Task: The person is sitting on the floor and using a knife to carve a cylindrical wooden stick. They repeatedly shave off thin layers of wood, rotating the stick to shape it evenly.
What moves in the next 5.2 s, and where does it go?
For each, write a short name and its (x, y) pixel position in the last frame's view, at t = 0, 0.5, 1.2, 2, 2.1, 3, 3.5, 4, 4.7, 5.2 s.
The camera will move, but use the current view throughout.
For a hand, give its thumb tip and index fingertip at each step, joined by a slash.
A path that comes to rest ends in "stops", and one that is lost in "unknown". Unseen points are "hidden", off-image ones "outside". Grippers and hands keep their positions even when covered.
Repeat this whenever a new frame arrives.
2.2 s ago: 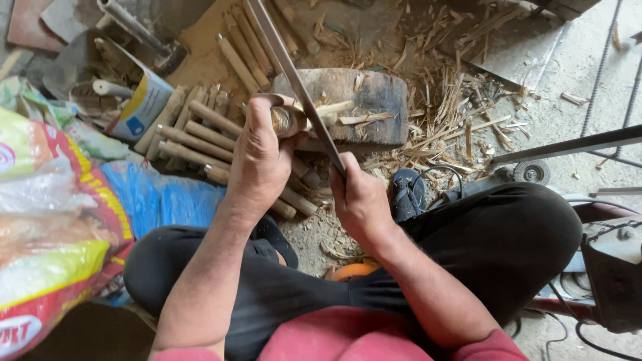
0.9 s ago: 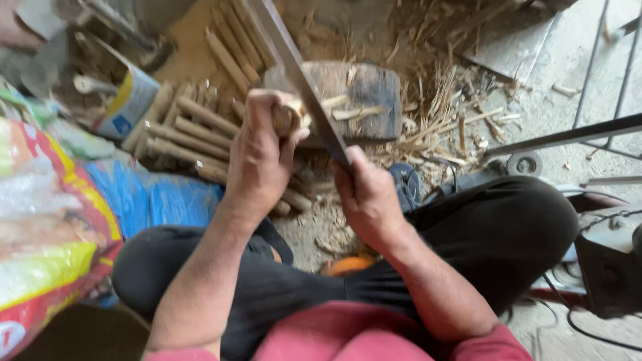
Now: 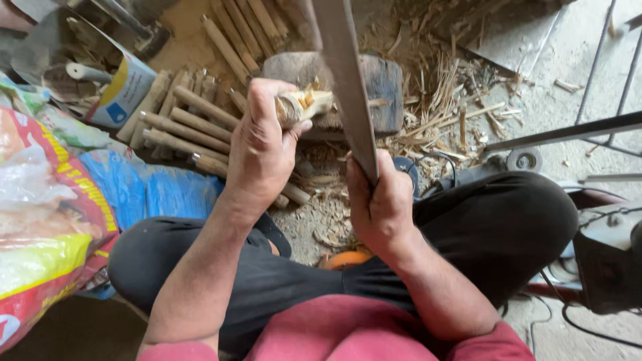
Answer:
wooden tool handle with metal ferrule: (306, 104) (301, 102) (297, 103) (294, 97) (293, 98) (297, 93) (295, 93) (292, 94) (299, 100) (301, 97)
long knife with reddish handle: (354, 110) (323, 105) (331, 103) (322, 107) (333, 112) (340, 110) (370, 102) (352, 110) (323, 122) (327, 125)
left hand: (304, 122)/(283, 91) (299, 117)/(288, 85) (307, 99)/(284, 60) (299, 114)/(278, 82) (300, 117)/(278, 89) (304, 112)/(274, 83) (296, 106)/(264, 79) (290, 112)/(261, 83) (299, 106)/(269, 79) (302, 110)/(268, 82)
right hand: (349, 163)/(350, 158) (333, 150)/(338, 144) (349, 144)/(345, 136) (332, 138)/(338, 139) (322, 143)/(324, 148) (345, 151)/(347, 147) (359, 126)/(356, 133) (354, 141)/(349, 144) (338, 152)/(341, 152) (337, 154)/(344, 155)

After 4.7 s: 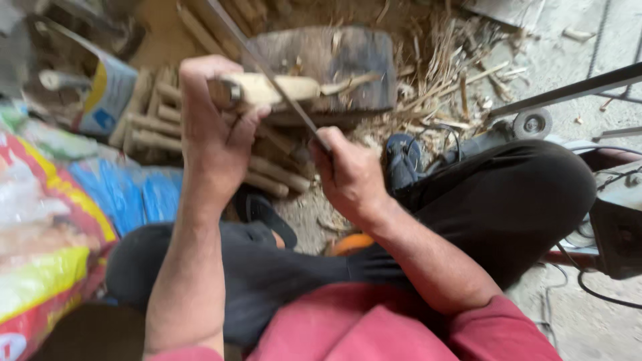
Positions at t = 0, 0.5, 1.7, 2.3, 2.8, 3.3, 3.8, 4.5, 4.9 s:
wooden tool handle with metal ferrule: (267, 89) (269, 86) (274, 86) (269, 90) (238, 81) (253, 103) (249, 92) stops
long knife with reddish handle: (299, 110) (303, 114) (308, 88) (315, 90) (323, 88) (320, 69) (319, 65) (317, 65) (292, 73)
left hand: (269, 96)/(228, 70) (273, 100)/(228, 74) (275, 99)/(236, 67) (275, 104)/(239, 69) (266, 83)/(261, 74) (225, 82)/(268, 88) (230, 75)/(251, 66) (212, 71)/(242, 57) (221, 83)/(235, 56)
right hand: (318, 141)/(321, 140) (318, 143)/(324, 144) (338, 140)/(338, 146) (346, 141)/(344, 141) (338, 130)/(349, 107) (329, 109)/(332, 80) (327, 111)/(326, 84) (322, 99)/(328, 80) (289, 121)/(289, 84)

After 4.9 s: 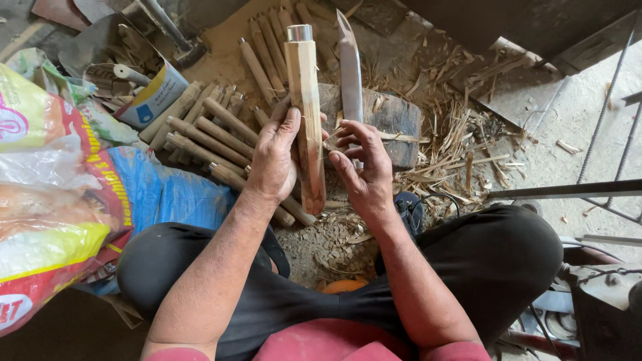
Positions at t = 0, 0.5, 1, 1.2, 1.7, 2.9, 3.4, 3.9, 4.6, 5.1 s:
wooden tool handle with metal ferrule: (308, 120) (312, 124) (286, 115) (290, 114) (302, 122) (306, 164) (333, 154) (329, 142) (286, 107) (302, 108)
long knife with reddish handle: (352, 110) (352, 110) (352, 110) (352, 110) (352, 110) (352, 110) (352, 110) (352, 110) (369, 132) (368, 133)
left hand: (291, 110)/(306, 93) (302, 110)/(315, 104) (268, 93)/(288, 95) (264, 94)/(286, 87) (287, 104)/(305, 89) (288, 102)/(306, 91) (303, 157)/(327, 132) (330, 175)/(341, 130) (286, 91)/(279, 81) (305, 82)/(274, 61)
right hand: (334, 154)/(344, 126) (324, 167)/(324, 165) (324, 173)/(322, 158) (307, 191)/(309, 161) (301, 202)/(307, 165) (317, 211)/(296, 193) (351, 155)/(331, 151) (346, 155)/(327, 163) (354, 170)/(360, 162) (359, 178)/(356, 181)

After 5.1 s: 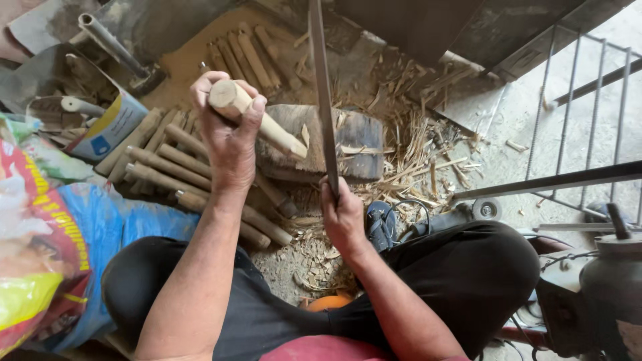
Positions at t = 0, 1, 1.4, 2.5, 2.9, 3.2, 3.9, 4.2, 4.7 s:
long knife with reddish handle: (328, 140) (302, 146) (309, 143) (316, 131) (315, 137) (303, 150) (305, 156) (311, 140) (305, 147)
left hand: (262, 99)/(230, 82) (266, 106)/(237, 95) (261, 113)/(237, 104) (270, 108)/(244, 98) (272, 111)/(247, 98) (268, 114)/(241, 100) (271, 120)/(243, 107) (269, 115)/(242, 98) (267, 121)/(238, 106)
right hand: (327, 184)/(324, 188) (306, 188)/(309, 193) (315, 185)/(315, 189) (323, 176)/(323, 183) (323, 178)/(320, 183) (312, 175)/(310, 183) (314, 179)/(310, 185) (319, 173)/(315, 180) (313, 177)/(311, 175)

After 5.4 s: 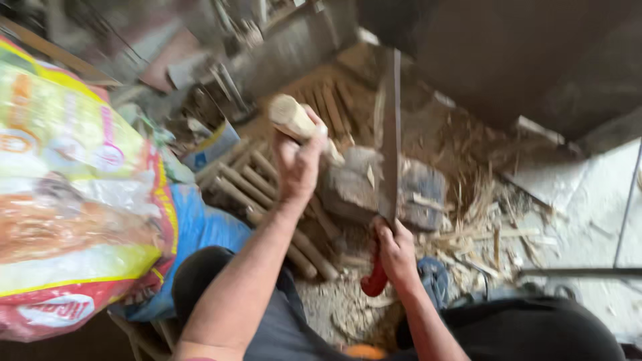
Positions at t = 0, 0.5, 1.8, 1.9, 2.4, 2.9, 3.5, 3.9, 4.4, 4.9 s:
wooden tool handle with metal ferrule: (309, 130) (263, 89) (331, 124) (332, 125) (336, 121) (337, 117) (335, 129) (326, 133) (304, 121) (303, 125)
long knife with reddish handle: (389, 178) (410, 154) (366, 149) (377, 157) (370, 143) (370, 143) (368, 150) stops
left hand: (327, 101)/(314, 85) (300, 87)/(281, 51) (338, 119)/(318, 104) (339, 124)/(317, 102) (340, 119)/(318, 97) (345, 115)/(323, 95) (347, 110)/(323, 92) (336, 116)/(315, 100) (323, 118)/(318, 112) (288, 103)/(298, 104)
right hand: (379, 208)/(371, 211) (393, 191)/(385, 196) (369, 182)/(367, 186) (372, 182)/(369, 189) (368, 170)/(367, 178) (371, 168)/(369, 170) (375, 168)/(373, 167) (376, 169)/(374, 169) (369, 183)/(367, 190) (367, 185)/(364, 193)

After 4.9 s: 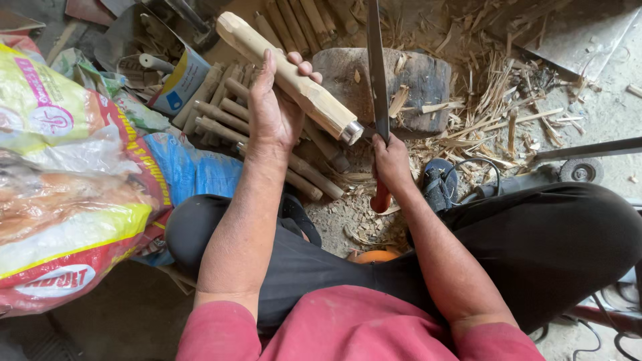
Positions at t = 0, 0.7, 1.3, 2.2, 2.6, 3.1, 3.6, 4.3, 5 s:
wooden tool handle with metal ferrule: (289, 77) (285, 61) (296, 77) (305, 68) (313, 64) (306, 68) (310, 77) (312, 71) (306, 76)
long knife with reddish handle: (380, 98) (371, 98) (365, 99) (360, 93) (370, 94) (361, 98) (361, 95) (360, 94) (375, 94)
left hand: (267, 54)/(281, 55) (300, 60)/(292, 42) (296, 62)/(286, 57) (311, 60)/(271, 44) (318, 68)/(261, 45) (317, 57)/(294, 38) (321, 65)/(290, 46) (322, 65)/(303, 47) (313, 73)/(306, 63)
right hand: (378, 138)/(376, 147) (372, 137)/(370, 140) (362, 133)/(359, 139) (359, 127)/(361, 134) (369, 126)/(369, 130) (359, 134)/(360, 144) (366, 137)/(361, 145) (368, 140)/(362, 146) (373, 132)/(370, 139)

